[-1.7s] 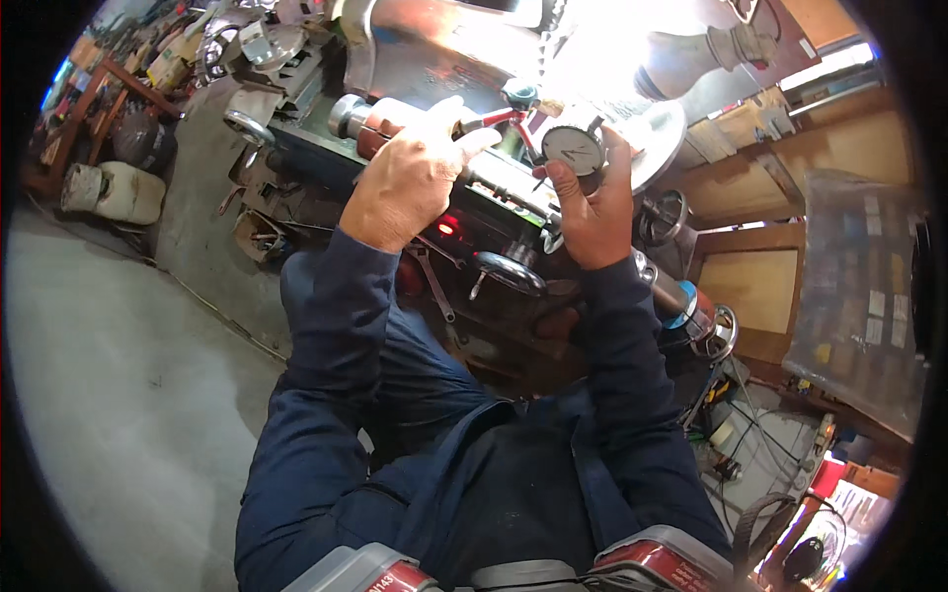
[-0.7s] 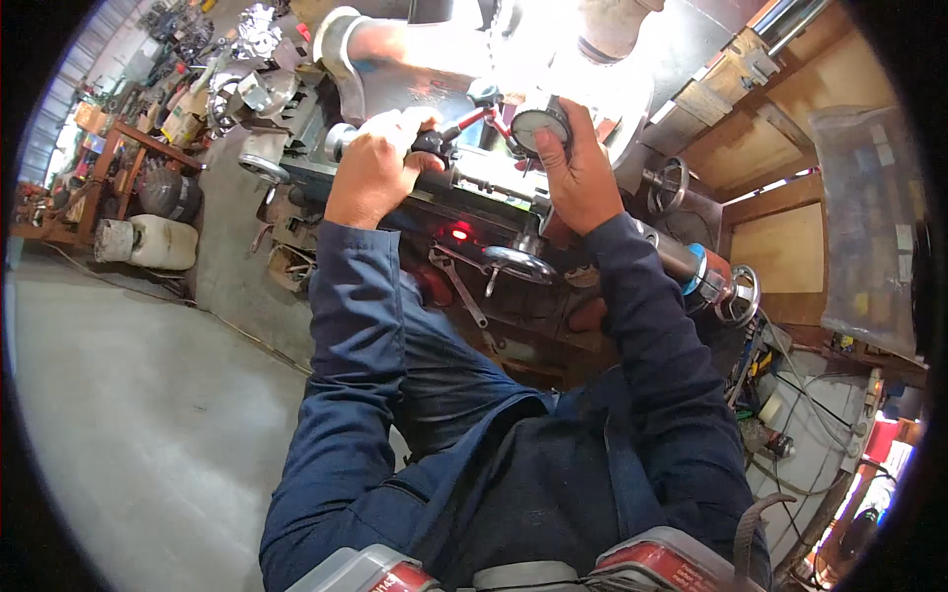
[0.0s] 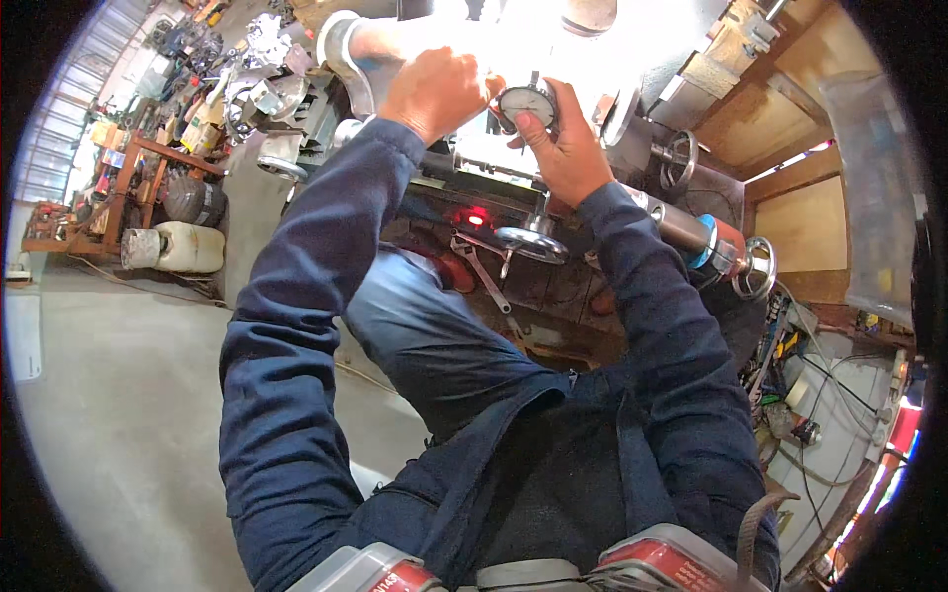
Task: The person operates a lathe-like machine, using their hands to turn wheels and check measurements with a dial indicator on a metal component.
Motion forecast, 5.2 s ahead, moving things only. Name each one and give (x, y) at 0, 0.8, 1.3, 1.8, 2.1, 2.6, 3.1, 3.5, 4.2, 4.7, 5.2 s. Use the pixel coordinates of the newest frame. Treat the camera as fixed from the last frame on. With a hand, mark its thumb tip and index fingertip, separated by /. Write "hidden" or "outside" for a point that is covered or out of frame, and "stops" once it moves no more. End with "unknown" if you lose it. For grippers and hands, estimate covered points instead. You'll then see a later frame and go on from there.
dial indicator on red articulated stand: (526, 108) (504, 110) (501, 104) (520, 108) (529, 106) (534, 115) (520, 110) (514, 111) (524, 114) (525, 113) (514, 117)
left hand: (487, 92)/(475, 76) (477, 86)/(469, 80) (472, 86)/(453, 76) (476, 76)/(478, 64) (482, 77)/(486, 66) (497, 76)/(502, 75) (457, 87)/(452, 79) (459, 81)/(443, 72) (488, 76)/(484, 68) (492, 76)/(478, 76) (393, 73)/(394, 61)
right hand: (519, 114)/(530, 86) (502, 119)/(520, 90) (503, 111)/(511, 92) (511, 117)/(522, 96) (521, 115)/(533, 88) (527, 117)/(541, 99) (512, 119)/(527, 99) (506, 119)/(520, 104) (514, 119)/(527, 105) (514, 122)/(528, 101) (639, 148)/(664, 97)

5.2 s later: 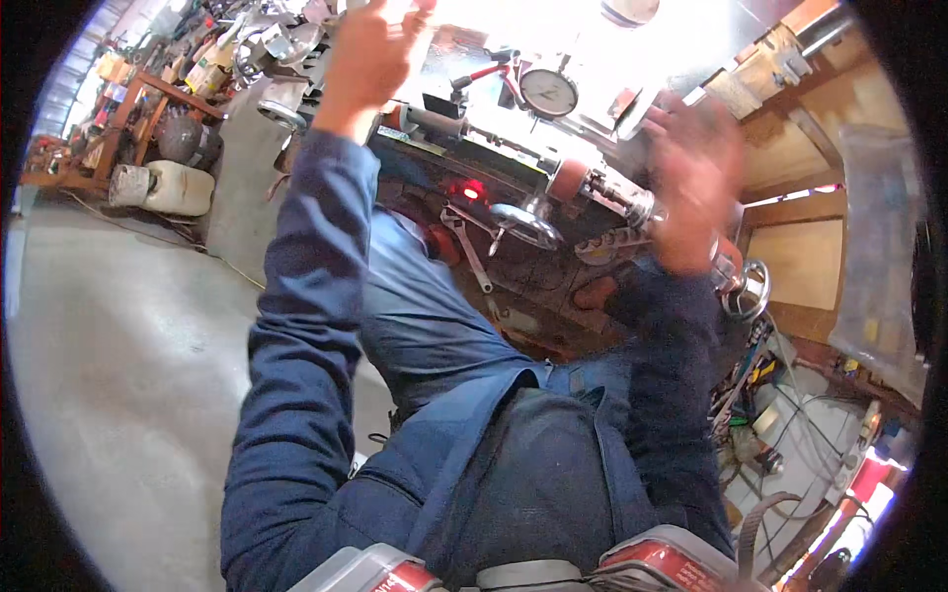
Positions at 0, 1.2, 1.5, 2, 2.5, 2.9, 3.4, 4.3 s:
left hand: (421, 26)/(424, 15) (331, 90)/(341, 90) (305, 135)/(304, 126) (328, 191)/(307, 202) (357, 169)/(340, 176) (365, 173)/(357, 163) (540, 264)/(537, 266) (527, 179)/(536, 187)
right hand: (664, 150)/(698, 106) (767, 302)/(763, 302) (729, 291)/(731, 285) (707, 442)/(710, 450) (679, 506)/(679, 507) (743, 416)/(750, 413) (766, 391)/(774, 388) (777, 275)/(778, 272)

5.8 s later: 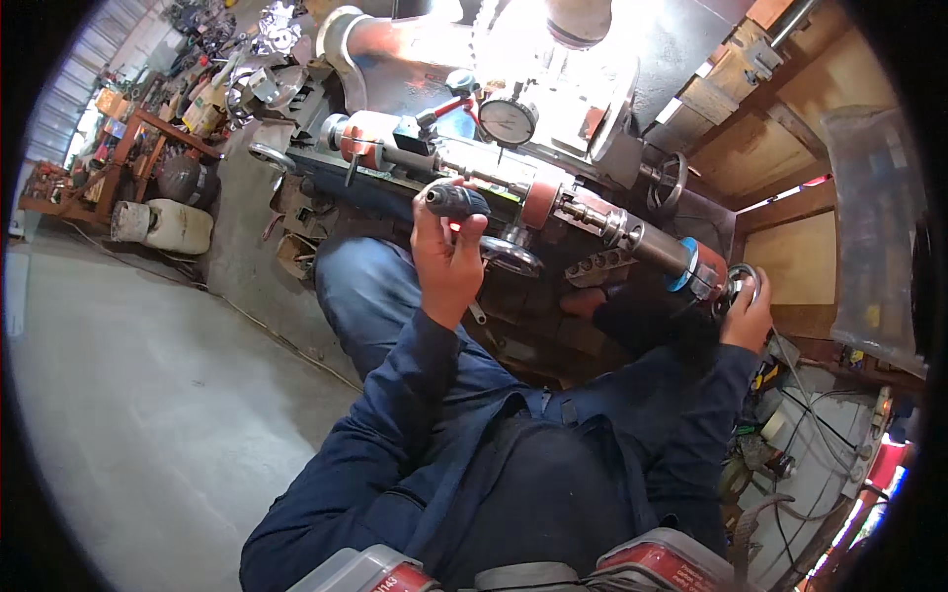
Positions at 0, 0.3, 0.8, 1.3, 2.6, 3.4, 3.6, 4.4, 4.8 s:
blue and black ribbed hand tool: (456, 200) (464, 202) (463, 209) (440, 223) (452, 220) (445, 222) (441, 224) (452, 207) (431, 229)
left hand: (482, 215)/(466, 188) (496, 204)/(458, 183) (490, 205)/(459, 186) (470, 221)/(427, 207) (492, 212)/(448, 198) (478, 219)/(431, 208) (472, 221)/(425, 209) (486, 203)/(441, 191) (466, 221)/(416, 213)
right hand: (749, 278)/(761, 268) (749, 285)/(760, 272) (748, 286)/(759, 272) (757, 307)/(752, 301) (728, 325)/(730, 314) (742, 281)/(740, 275) (729, 317)/(728, 313) (755, 315)/(751, 310) (757, 310)/(752, 305)

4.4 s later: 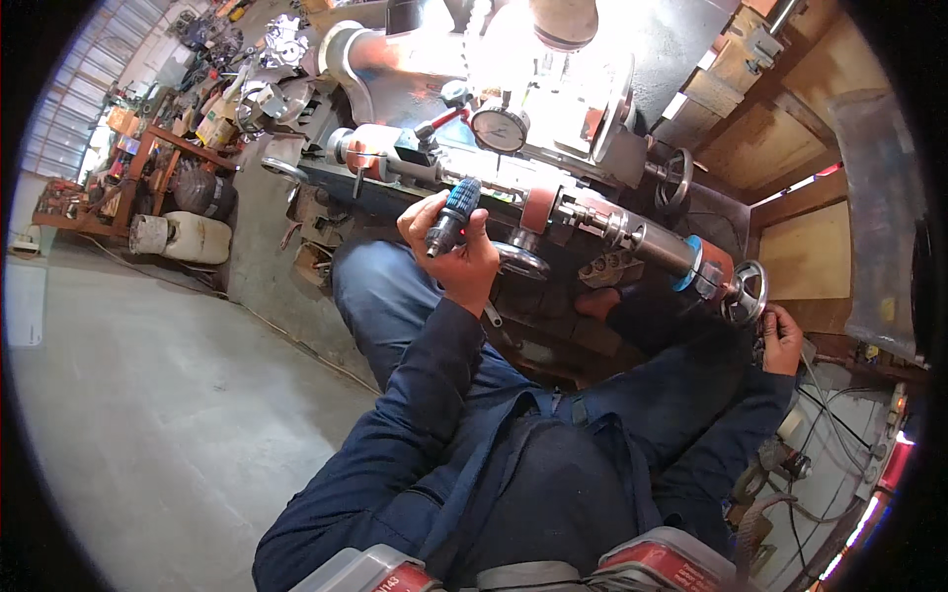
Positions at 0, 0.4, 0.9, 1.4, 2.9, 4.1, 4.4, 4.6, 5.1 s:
blue and black ribbed hand tool: (455, 215) (434, 237) (437, 242) (454, 229) (447, 241) hidden hidden hidden hidden
left hand: (487, 209)/(444, 200) (468, 228)/(420, 222) (465, 237)/(417, 230) (482, 226)/(437, 215) (479, 240)/(428, 224) (441, 136)/(430, 119) (450, 132)/(431, 125) (461, 140)/(441, 120) (420, 157)/(432, 139)
right hand: (768, 312)/(764, 307) (770, 307)/(765, 302) (743, 319)/(743, 313) (738, 291)/(735, 285) (753, 269)/(752, 267) (759, 431)/(769, 438) (643, 223)/(668, 183) (510, 152)/(550, 96) (489, 152)/(514, 98)

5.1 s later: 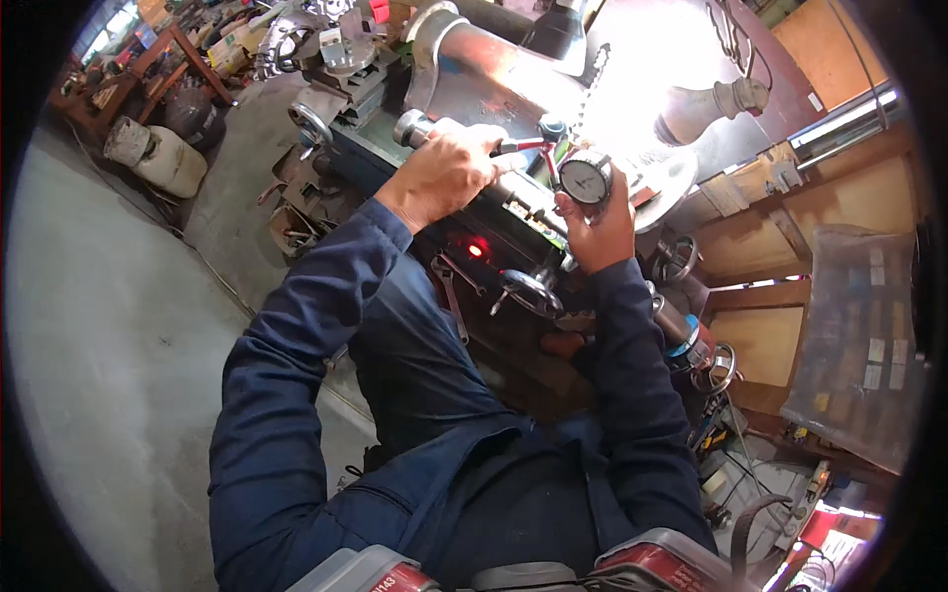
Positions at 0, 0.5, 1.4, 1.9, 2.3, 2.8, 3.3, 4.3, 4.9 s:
dial indicator on red articulated stand: (584, 181) (579, 178) (582, 176) (561, 141) (561, 147) (564, 146) (563, 147) (559, 146) (555, 142)
left hand: (494, 173)/(514, 161) (522, 146)/(518, 121) (551, 133)/(562, 116) (539, 104)/(540, 95) (539, 113)/(546, 97) (545, 114)/(547, 101) (531, 118)/(541, 107) stops
right hand: (560, 194)/(598, 156) (557, 193)/(591, 156) (553, 183)/(578, 151) (541, 154)/(562, 131) (550, 157)/(574, 137) (560, 152)/(576, 136) (553, 156)/(572, 135) (535, 156)/(562, 135) (538, 148)/(563, 137)

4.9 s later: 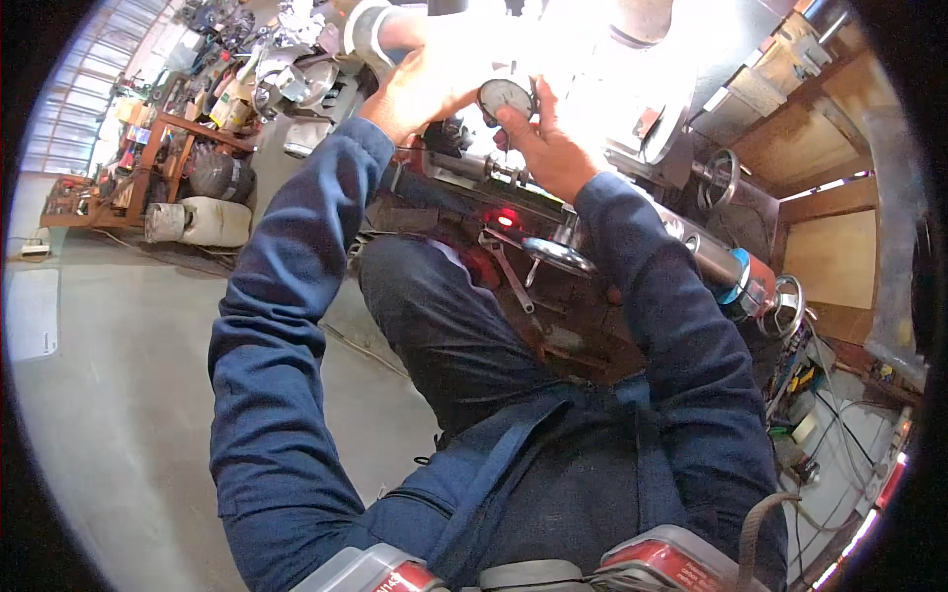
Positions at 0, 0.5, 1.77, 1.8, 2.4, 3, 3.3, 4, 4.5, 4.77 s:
left hand: (493, 78)/(497, 63) (478, 85)/(459, 74) (329, 112)/(348, 110) (336, 116)/(353, 116) (538, 126)/(497, 73) (478, 94)/(434, 69) (327, 112)/(350, 106) (374, 96)/(391, 101) (381, 93)/(401, 100) (386, 91)/(403, 105)
right hand: (503, 109)/(543, 83) (502, 113)/(541, 86) (510, 149)/(541, 147) (517, 151)/(544, 153) (746, 190)/(793, 160) (819, 310)/(821, 299) (794, 307)/(790, 299) (805, 288)/(796, 281) (787, 333)/(787, 328) (805, 337)/(801, 333)

